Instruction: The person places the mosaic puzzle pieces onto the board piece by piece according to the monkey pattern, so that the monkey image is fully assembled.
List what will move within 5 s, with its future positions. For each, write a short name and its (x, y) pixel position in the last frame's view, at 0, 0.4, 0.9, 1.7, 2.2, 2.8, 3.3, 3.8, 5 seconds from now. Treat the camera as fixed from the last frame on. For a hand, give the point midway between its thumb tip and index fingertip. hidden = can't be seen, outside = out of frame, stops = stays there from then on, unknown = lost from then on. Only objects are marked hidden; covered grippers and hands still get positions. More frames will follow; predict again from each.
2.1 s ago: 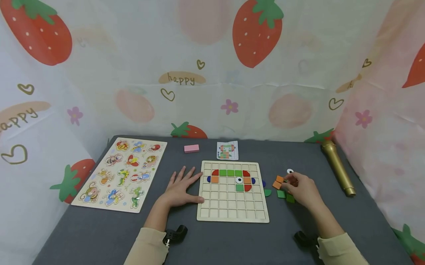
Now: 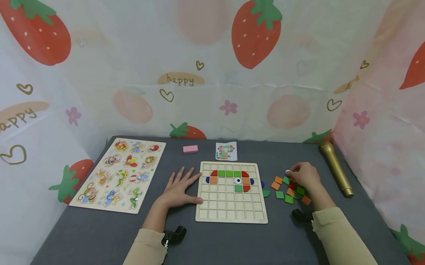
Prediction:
white round eye piece: (288, 173) (282, 165) (267, 158) (234, 173) (221, 180) stops
right hand: (281, 170) (275, 162) (261, 157) (232, 168) (219, 175) (219, 176) (220, 178) (235, 174) (274, 188)

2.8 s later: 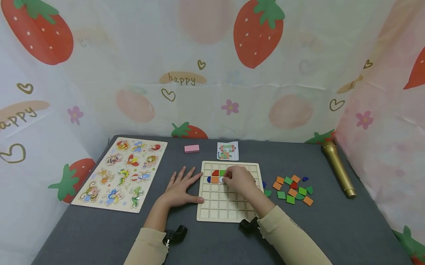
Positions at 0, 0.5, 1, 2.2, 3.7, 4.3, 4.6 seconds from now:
green square tile: (290, 199) (290, 199) (290, 199) (290, 199) (267, 185) (240, 184) (229, 184)
right hand: (220, 176) (222, 178) (236, 174) (275, 188) (260, 182) (236, 179) (226, 179)

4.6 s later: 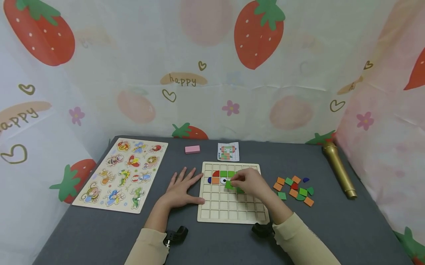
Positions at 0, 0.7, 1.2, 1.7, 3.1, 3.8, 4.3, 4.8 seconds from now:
red quarter-circle tile: (295, 186) (295, 186) (295, 186) (295, 186) (295, 185) (298, 184) (299, 181) (288, 177)
right hand: (227, 180) (221, 183) (225, 181) (248, 178) (285, 182) (286, 184) (286, 182) (277, 175)

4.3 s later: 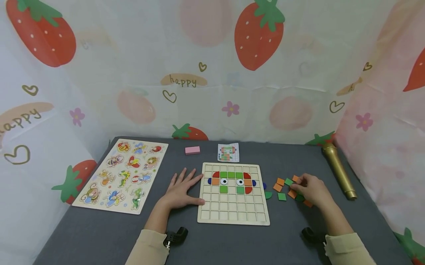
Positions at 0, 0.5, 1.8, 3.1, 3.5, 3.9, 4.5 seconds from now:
red quarter-circle tile: (299, 182) (288, 178) (235, 185) (216, 188) stops
right hand: (286, 183) (277, 176) (233, 182) (212, 183) (211, 184) (214, 185) (235, 184)

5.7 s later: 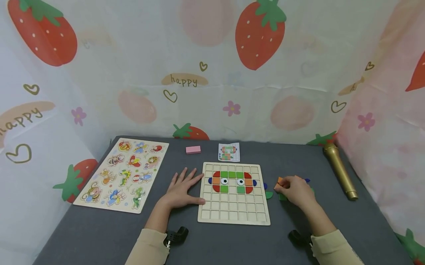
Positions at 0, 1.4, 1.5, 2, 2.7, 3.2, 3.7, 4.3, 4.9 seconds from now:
orange square tile: (278, 186) (227, 194) (226, 195) stops
orange square tile: (280, 180) (280, 180) (280, 180) (280, 180) hidden hidden (282, 181) (269, 181) (238, 192)
right hand: (270, 184) (224, 187) (223, 188) (219, 192) (245, 178) (266, 174) (272, 177) (261, 180) (234, 188)

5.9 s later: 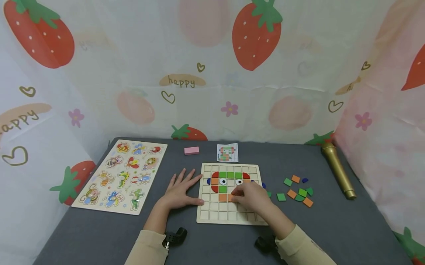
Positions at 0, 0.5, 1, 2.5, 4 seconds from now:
orange square tile: (296, 179) (296, 179) hidden (292, 178) (236, 202)
right hand: (227, 193) (232, 187) (259, 172) (279, 176) (231, 196)

